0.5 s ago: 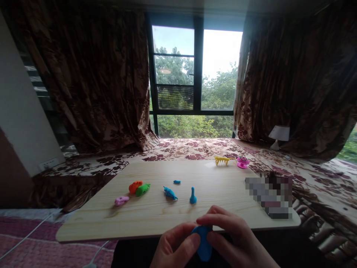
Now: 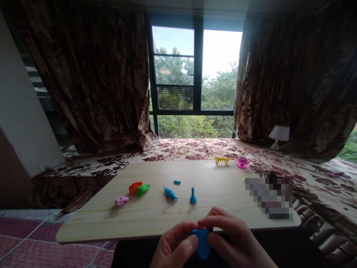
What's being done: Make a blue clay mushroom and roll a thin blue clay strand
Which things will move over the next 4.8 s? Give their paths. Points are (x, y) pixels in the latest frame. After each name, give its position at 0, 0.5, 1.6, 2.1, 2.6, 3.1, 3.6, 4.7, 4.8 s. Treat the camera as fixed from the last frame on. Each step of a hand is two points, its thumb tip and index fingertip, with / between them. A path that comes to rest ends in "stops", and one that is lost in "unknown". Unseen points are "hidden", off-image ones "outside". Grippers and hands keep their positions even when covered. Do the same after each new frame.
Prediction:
blue clay mushroom cap: (202, 243) (201, 236) (200, 241) (200, 237) (200, 238) (192, 224) (190, 220) (190, 189) (190, 189)
right hand: (212, 238)/(202, 222) (215, 239)/(207, 213) (210, 235)/(197, 225) (215, 232)/(208, 205) (211, 227)/(200, 215) (203, 225)/(197, 212) (193, 230)/(187, 211) (192, 187)/(188, 183) (192, 188)/(188, 184)

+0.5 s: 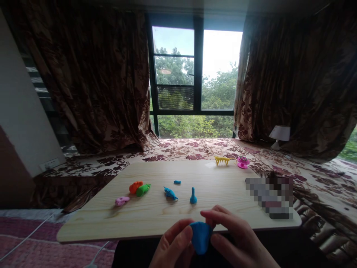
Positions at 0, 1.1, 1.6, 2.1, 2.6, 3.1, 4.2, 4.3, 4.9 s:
blue clay mushroom cap: (201, 237) (200, 242) (200, 238) (199, 239) (192, 224) (190, 221) (189, 189) stops
left hand: (190, 227)/(192, 221) (193, 230)/(198, 222) (191, 227)/(192, 223) (192, 224)/(195, 222) (187, 216)/(191, 210) (185, 215)/(186, 208) (172, 211)/(172, 206) (172, 210)/(172, 206) (181, 187)/(179, 184)
right hand: (215, 240)/(206, 213) (210, 235)/(197, 225) (215, 232)/(208, 206) (211, 227)/(199, 215) (202, 226)/(197, 213) (193, 231)/(187, 211) (192, 188)/(187, 183) (192, 188)/(187, 184) (195, 182)/(191, 179)

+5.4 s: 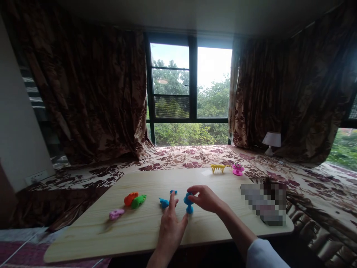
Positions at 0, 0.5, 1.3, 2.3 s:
left hand: (187, 211)/(176, 194) (185, 212)/(176, 191) (185, 215)/(179, 192) (183, 197)/(184, 193)
right hand: (190, 197)/(187, 191) (190, 197)/(185, 193) (189, 202)/(184, 199) (207, 203)/(200, 199)

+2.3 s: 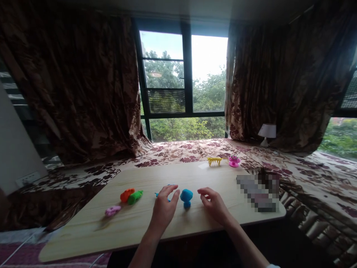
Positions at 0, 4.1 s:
blue clay mushroom cap: (186, 195) (200, 257)
right hand: (203, 196)/(196, 192) (198, 240)/(205, 252)

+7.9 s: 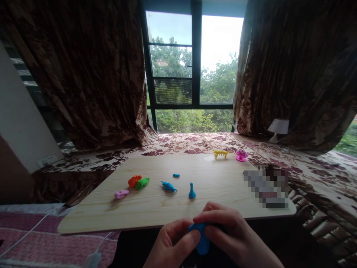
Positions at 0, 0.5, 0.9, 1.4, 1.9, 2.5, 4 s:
left hand: (199, 232)/(205, 230) (202, 232)/(208, 228) (199, 230)/(208, 227) (198, 227)/(206, 227) (198, 226)/(205, 223) (200, 228)/(204, 222) (200, 230)/(203, 228)
right hand: (206, 229)/(193, 224) (206, 231)/(194, 223) (210, 227)/(199, 210) (209, 225)/(197, 208) (210, 228)/(198, 207) (207, 230)/(192, 223) (207, 233)/(195, 214)

